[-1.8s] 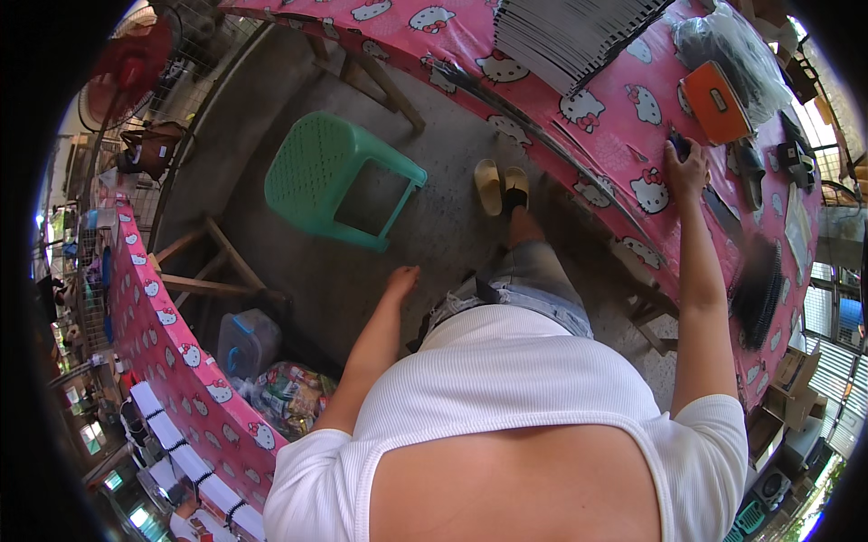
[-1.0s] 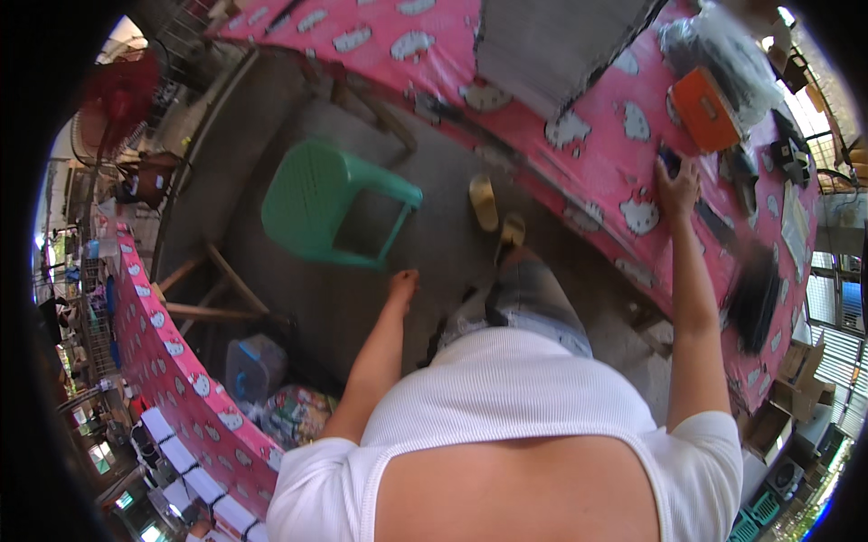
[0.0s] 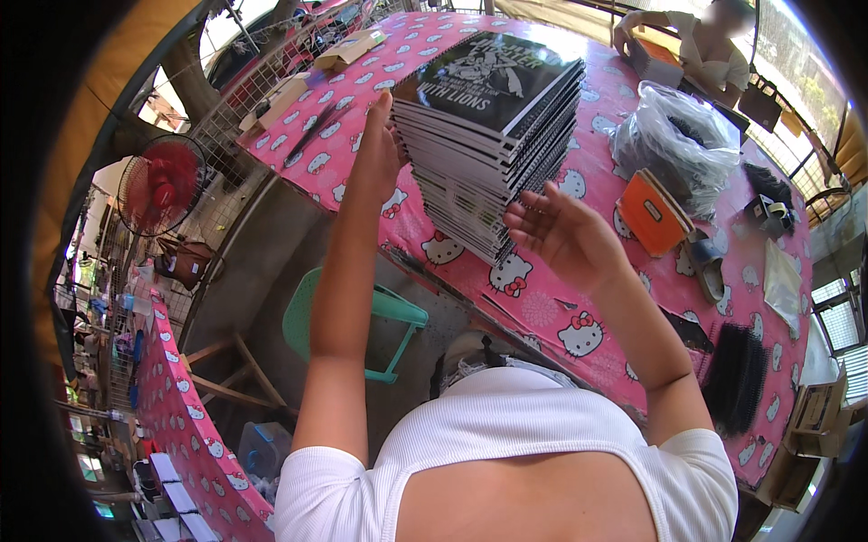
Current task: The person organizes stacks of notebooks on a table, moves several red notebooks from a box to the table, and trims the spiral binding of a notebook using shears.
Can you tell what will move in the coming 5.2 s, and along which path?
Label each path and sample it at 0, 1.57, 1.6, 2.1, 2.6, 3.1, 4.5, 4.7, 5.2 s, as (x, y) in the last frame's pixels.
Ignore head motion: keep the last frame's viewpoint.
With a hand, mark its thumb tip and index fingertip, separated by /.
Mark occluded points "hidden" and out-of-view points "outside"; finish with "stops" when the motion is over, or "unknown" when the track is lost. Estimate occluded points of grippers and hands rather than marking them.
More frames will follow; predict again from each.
black Jiujitsu notebook stack: (486, 98) (561, 97) (563, 97) (473, 116) (384, 164) (367, 144) (401, 143) (414, 108) (415, 35)
left hand: (378, 93)/(413, 101) (471, 61)/(496, 74) (470, 65)/(497, 75) (332, 129)/(388, 90) (329, 165)/(360, 149) (322, 141)/(353, 131) (357, 163)/(371, 115) (361, 129)/(384, 108) (407, 23)/(415, 29)
right hand: (551, 183)/(533, 198) (573, 63)/(565, 72) (575, 66)/(569, 75) (420, 190)/(513, 142) (332, 168)/(408, 115) (335, 149)/(403, 114) (379, 160)/(390, 151) (387, 141)/(396, 129) (423, 26)/(426, 34)

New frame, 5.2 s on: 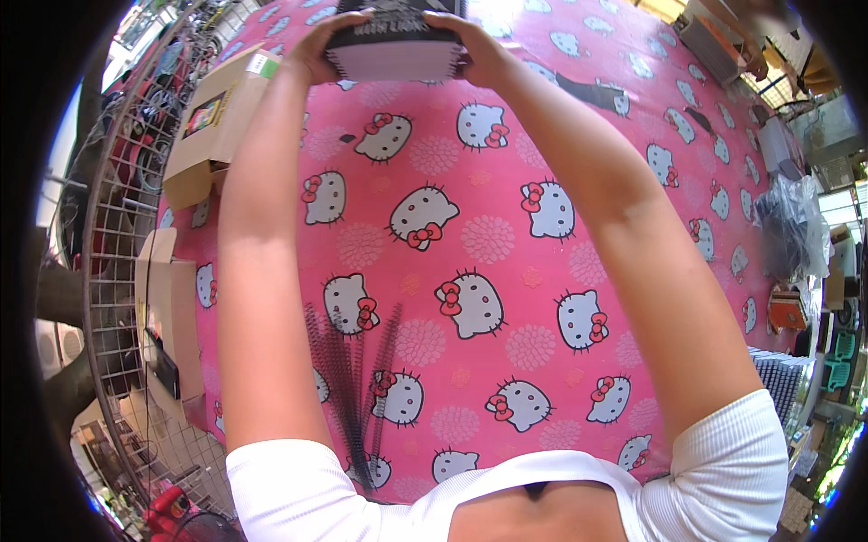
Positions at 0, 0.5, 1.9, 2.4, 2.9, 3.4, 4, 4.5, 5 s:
green soccer notebook stack: (780, 379) hidden (776, 400) (778, 400) (769, 451) (673, 450) (633, 427) (623, 407) (615, 412)
left hand: (369, 11)/(383, 23) (350, 25)/(328, 26) (786, 422)/(779, 417) (800, 412)/(790, 401) (754, 454)/(763, 427) (587, 490)/(618, 478) (578, 475)/(600, 461) (562, 460)/(589, 423) (555, 453)/(592, 438)
right hand: (427, 14)/(422, 30) (564, 53)/(562, 42) (809, 384)/(773, 394) (816, 371)/(792, 374) (777, 484)/(816, 429) (653, 503)/(725, 452) (618, 465)/(644, 438) (612, 455)/(616, 417) outside/(786, 511)

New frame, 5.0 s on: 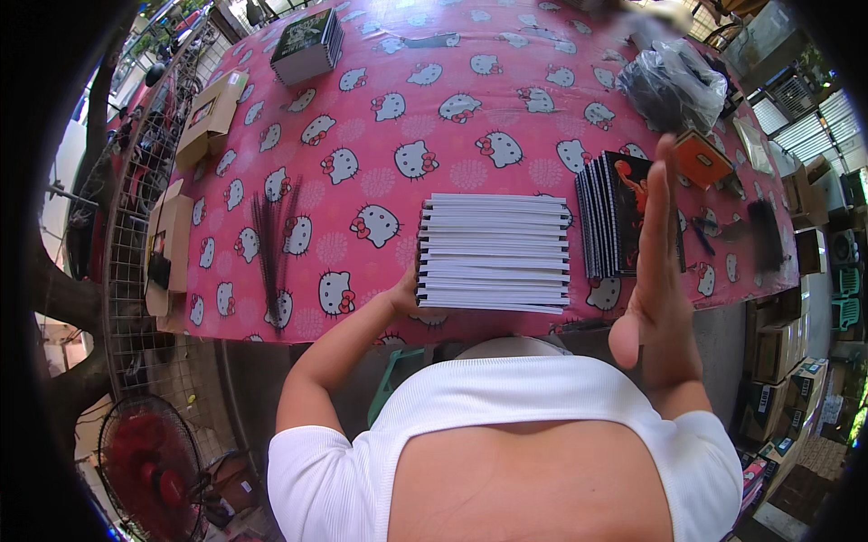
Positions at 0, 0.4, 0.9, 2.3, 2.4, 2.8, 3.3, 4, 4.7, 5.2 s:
green soccer notebook stack: (494, 253) (499, 254) (496, 256) outside (449, 8) (441, 18) stops
black basketball notebook stack: (617, 214) (617, 214) (617, 214) (617, 214) (617, 214) (617, 214) (635, 217) (633, 217) (634, 223) (635, 249)
left hand: (451, 310)/(469, 273) (448, 310)/(431, 243) (445, 315)/(456, 280) outside/(439, 6) (432, 5)/(438, 14) (417, 1)/(396, 15) (566, 190)/(555, 196) (621, 222)/(618, 222) (617, 215)/(615, 215) (588, 281)/(607, 249)
right hand: (593, 353)/(652, 164) (550, 304)/(579, 158) (551, 301)/(551, 226) outside/(474, 5) (471, 4)/(468, 11) outside (706, 226)/(658, 235) (684, 201)/(633, 216) (658, 237)/(642, 224) (640, 294)/(660, 228)

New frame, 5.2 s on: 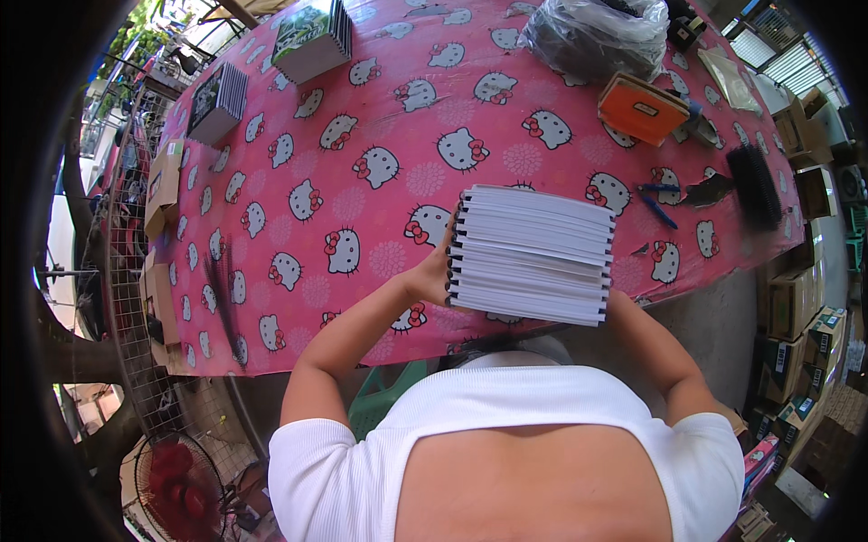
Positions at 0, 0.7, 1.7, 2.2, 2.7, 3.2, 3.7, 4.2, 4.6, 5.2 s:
black basketball notebook stack: (530, 255) (533, 267) (520, 265) (516, 265) (539, 269) (416, 11) (390, 14) (373, 18) stops
small orange notebook bundle: (643, 110) (643, 110) (643, 110) (643, 110) (643, 110) (643, 110) (643, 110) (643, 110) (649, 112) (690, 197)
left hand: (474, 302)/(489, 263) (485, 307)/(500, 267) (464, 306)/(480, 258) (461, 309)/(475, 248) (476, 302)/(471, 224) (396, 32)/(388, 18) (361, 11)/(367, 19) (383, 82)/(386, 87) (617, 106)/(616, 67) (655, 182)/(653, 152)
right hand: (543, 308)/(569, 220) (536, 317)/(554, 235) (635, 311)/(636, 175) (562, 322)/(567, 237) (537, 310)/(536, 259) (438, 21)/(434, 20) outside/(392, 10) (406, 53)/(421, 34) (654, 228)/(664, 224) (731, 292)/(742, 282)

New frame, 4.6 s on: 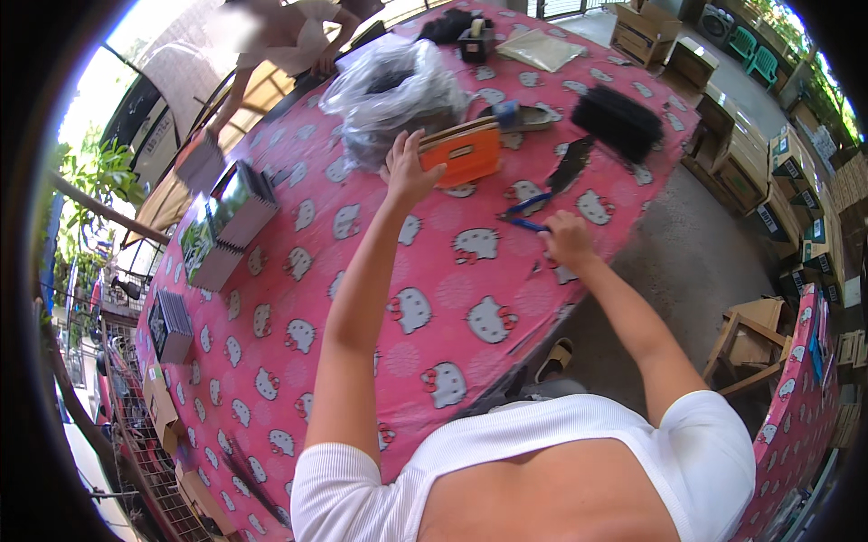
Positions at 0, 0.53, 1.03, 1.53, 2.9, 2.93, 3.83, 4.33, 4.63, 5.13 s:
small orange notebook bundle: (461, 152) (535, 195) (674, 207) hidden hidden hidden hidden hidden hidden hidden
red volleyball notebook stack: hidden hidden hidden hidden (684, 8) (684, 8) (658, 37) stops
left hand: (438, 168)/(416, 136) (505, 205)/(486, 183) (696, 164)/(687, 143) (755, 127)/(753, 121) (675, 30)/(669, 24) (673, 28)/(667, 22) (647, 41)/(644, 37) (649, 40)/(648, 39) (646, 43)/(643, 44) (654, 42)/(655, 43)
right hand: (544, 237)/(550, 226) (653, 229)/(659, 211) (715, 230)/(719, 223) (713, 289)/(714, 298) (704, 121)/(706, 125) (703, 120)/(705, 124) (645, 22)/(647, 26) (633, 36)/(635, 39) stops

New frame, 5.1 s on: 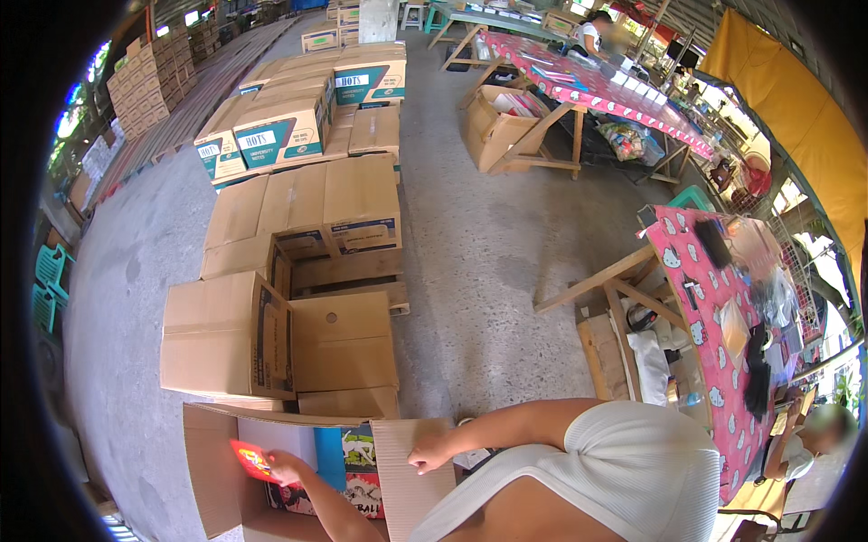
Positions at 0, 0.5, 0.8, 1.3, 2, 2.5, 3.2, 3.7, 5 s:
open cardboard box: (319, 474) (320, 473) (318, 474) (311, 474) (292, 475) (292, 475) (292, 475) (292, 475) (299, 478)
left hand: (270, 452)/(265, 451) (393, 478)/(340, 460) (411, 491)/(366, 476) (380, 481)/(369, 474) (279, 460)/(286, 449) unknown
right hand: (422, 473)/(422, 464) (464, 461)/(440, 455) (475, 455)/(447, 448) (489, 428)/(478, 423) (348, 479)/(334, 465) (357, 465)/(346, 451) (357, 464)/(345, 450) (356, 463)/(343, 450) (334, 468)/(323, 453)

